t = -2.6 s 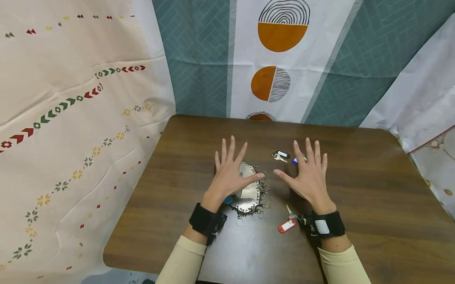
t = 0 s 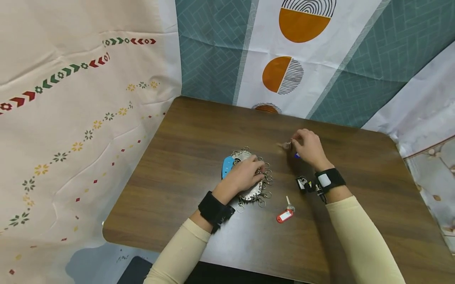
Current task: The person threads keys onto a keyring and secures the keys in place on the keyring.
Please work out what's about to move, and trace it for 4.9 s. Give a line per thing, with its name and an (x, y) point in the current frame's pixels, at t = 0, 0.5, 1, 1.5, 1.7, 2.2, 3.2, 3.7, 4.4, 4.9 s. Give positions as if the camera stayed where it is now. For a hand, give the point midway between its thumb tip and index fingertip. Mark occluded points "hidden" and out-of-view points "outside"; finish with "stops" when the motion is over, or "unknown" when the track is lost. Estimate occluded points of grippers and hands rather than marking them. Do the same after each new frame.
key with black tag: (292, 149) (316, 150) (303, 157) (298, 162) (292, 166) (277, 177) stops

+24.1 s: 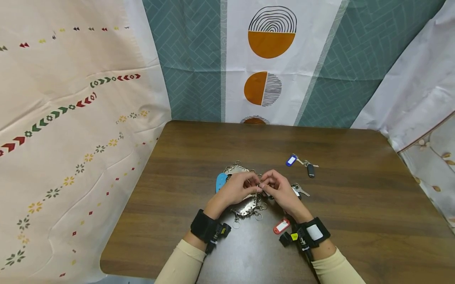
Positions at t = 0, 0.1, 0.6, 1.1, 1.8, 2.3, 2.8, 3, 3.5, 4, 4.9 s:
left hand: (259, 188) (259, 188) (259, 189) (258, 189) (257, 184) (253, 167) (250, 161) (248, 159) (248, 159) (260, 173) (259, 181)
right hand: (260, 183) (260, 183) (259, 184) (259, 185) (266, 180) (271, 174) (274, 165) (277, 165) (281, 162) (302, 159) (294, 183)

